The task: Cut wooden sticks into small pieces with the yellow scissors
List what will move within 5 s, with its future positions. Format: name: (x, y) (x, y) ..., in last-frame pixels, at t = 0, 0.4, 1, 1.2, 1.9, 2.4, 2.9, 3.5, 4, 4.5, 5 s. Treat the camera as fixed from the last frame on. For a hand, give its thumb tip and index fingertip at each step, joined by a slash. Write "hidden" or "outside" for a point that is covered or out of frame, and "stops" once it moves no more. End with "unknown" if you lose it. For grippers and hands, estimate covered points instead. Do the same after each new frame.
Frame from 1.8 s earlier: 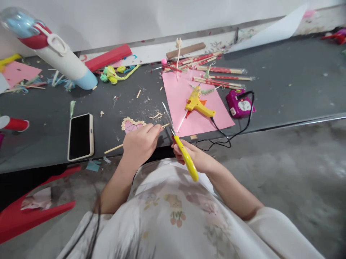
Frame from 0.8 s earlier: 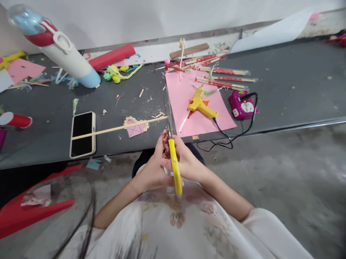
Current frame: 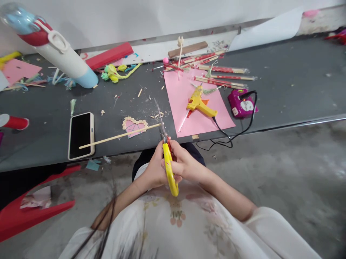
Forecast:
yellow and red handled scissors: (165, 142) (166, 143) (174, 131) (173, 129) (176, 124) (176, 118) (173, 108) (173, 111) (171, 111) (167, 113) (169, 115)
long thin wooden stick: (120, 136) (120, 137) (133, 127) (132, 127) (138, 119) (139, 118) (137, 111) (124, 100) (146, 127) (145, 129) (139, 122)
left hand: (182, 176)/(177, 154) (186, 177)/(176, 139) (159, 138)/(164, 129) (160, 122)/(156, 118) (161, 113)/(159, 117) (161, 111)/(158, 117) (157, 103)/(156, 111) (133, 92)/(136, 101) (159, 125)/(153, 121) (153, 131)/(153, 121) (155, 118)/(163, 108)
right hand: (163, 164)/(167, 154) (164, 164)/(168, 154) (171, 147)/(172, 141) (170, 145)/(171, 142) (173, 138)/(174, 139) (176, 129)/(173, 132) (182, 119)/(171, 126) (170, 124)/(173, 124) (166, 129)/(177, 117) (162, 128)/(176, 120) (165, 129)/(177, 121)

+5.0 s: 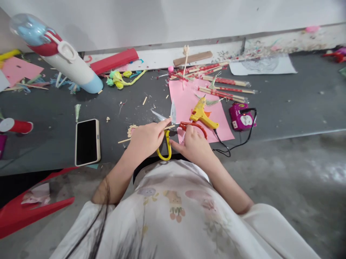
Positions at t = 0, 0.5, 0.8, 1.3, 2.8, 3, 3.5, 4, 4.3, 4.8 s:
yellow and red handled scissors: (174, 127) (173, 127) (181, 126) (186, 140) (176, 165) (175, 165) (174, 164) (174, 163) (174, 161) (173, 156)
long thin wooden stick: (146, 134) (142, 137) (146, 149) (168, 170) (151, 164) (151, 163) (151, 162) (150, 161) (150, 158) (149, 151)
left hand: (161, 131)/(169, 120) (158, 132)/(158, 130) (165, 141)/(161, 149) (188, 172)/(173, 178) (165, 159)/(160, 169) (165, 158)/(163, 162) (165, 157)/(162, 166) (163, 156)/(163, 159) (164, 153)/(163, 153) (162, 147)/(159, 154)
right hand: (170, 140)/(181, 132) (171, 139)/(181, 133) (181, 136)/(189, 133) (179, 155)/(187, 146) (179, 184)/(176, 166) (177, 184)/(176, 167) (175, 183)/(178, 170) (174, 181)/(178, 171) (173, 178)/(177, 170) (171, 173)/(174, 160)

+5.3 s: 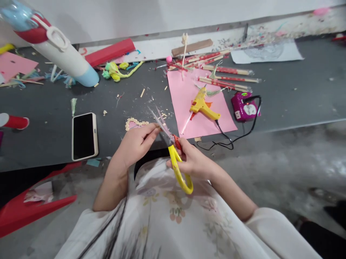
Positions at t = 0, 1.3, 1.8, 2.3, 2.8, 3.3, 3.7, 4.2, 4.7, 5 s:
yellow and red handled scissors: (172, 143) (165, 114) (164, 111) (164, 111) (164, 115) (167, 134) (171, 136) (169, 140) (169, 143) (168, 143)
long thin wooden stick: (144, 135) (133, 97) (138, 90) (139, 90) (135, 99) (140, 130) (142, 135) (140, 136) stops
left hand: (160, 130)/(159, 137) (178, 136)/(169, 114) (179, 140)/(172, 110) (176, 143)/(165, 111) (166, 144)/(165, 112) (151, 129)/(154, 123) (152, 132)/(152, 140) (152, 131)/(149, 144) (153, 132)/(148, 146) (152, 133)/(145, 146)
right hand: (168, 164)/(173, 150) (159, 126)/(161, 124) (160, 128)/(166, 126) (161, 127)/(169, 124) (159, 134)/(165, 129) (174, 152)/(170, 137) (167, 156)/(172, 136) (170, 158)/(170, 139) (170, 159)/(172, 147) (169, 159)/(172, 150)

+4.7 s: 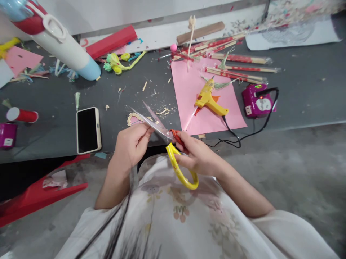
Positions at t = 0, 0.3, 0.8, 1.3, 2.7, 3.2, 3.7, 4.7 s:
yellow and red handled scissors: (170, 140) (169, 140) (168, 139) (167, 139) (159, 116) (159, 112) (160, 125) (177, 134)
long thin wooden stick: (138, 135) (138, 135) (136, 136) (136, 134) (121, 101) (121, 93) (130, 114) (142, 131)
left hand: (153, 129)/(147, 143) (151, 130)/(145, 143) (151, 129)/(144, 143) (152, 128)/(145, 142) (180, 136)/(187, 143) (179, 138)/(185, 145) (135, 131)/(145, 128) (155, 129)/(151, 142)
right hand: (170, 157)/(173, 144) (169, 157)/(173, 147) (168, 155)/(169, 138) (168, 154)/(172, 147) (156, 140)/(159, 136) unknown

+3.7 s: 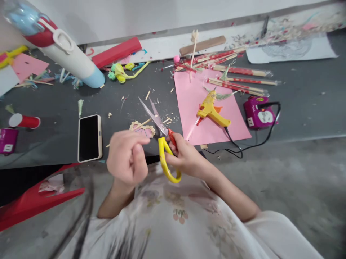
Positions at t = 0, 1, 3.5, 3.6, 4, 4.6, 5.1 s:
yellow and red handled scissors: (163, 135) (180, 145) (166, 123) (166, 123) (163, 128) (174, 138) (180, 139)
long thin wooden stick: (135, 128) (146, 145) (126, 111) (125, 110) (122, 120) (138, 138) (146, 140)
left hand: (140, 146)/(150, 142) (158, 141)/(154, 154) (192, 150)/(189, 155) (191, 150)/(188, 156) (172, 152)/(181, 155) (150, 132)/(157, 126) (159, 134)/(160, 139)
right hand: (162, 155)/(167, 143) (175, 169)/(181, 141) unknown

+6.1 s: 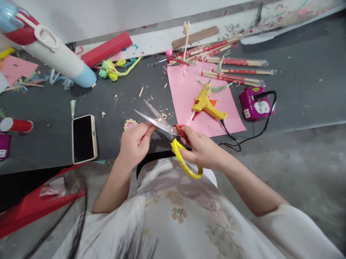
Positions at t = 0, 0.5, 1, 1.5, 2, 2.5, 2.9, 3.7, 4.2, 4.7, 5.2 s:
yellow and red handled scissors: (174, 135) (174, 135) (175, 133) (176, 132) (176, 135) (177, 136) (176, 137) (177, 135) (177, 136) (175, 135) (170, 128)
left hand: (153, 128)/(151, 140) (155, 128)/(153, 142) (155, 128)/(158, 126) (154, 129)/(159, 132) (155, 131)/(155, 141) (155, 131)/(154, 142) (155, 132)/(151, 149) (154, 135)/(160, 124) (154, 136)/(158, 136) (156, 134)/(160, 133) (181, 148)/(183, 151)
right hand: (175, 150)/(176, 136) (176, 151)/(179, 140) (176, 146)/(185, 142) (177, 147)/(181, 137) (177, 148)/(187, 144) (176, 150)/(178, 140) (178, 152)/(179, 141) (176, 150)/(181, 141) (178, 151)/(180, 141) (175, 150)/(181, 143) (172, 144)/(176, 139)

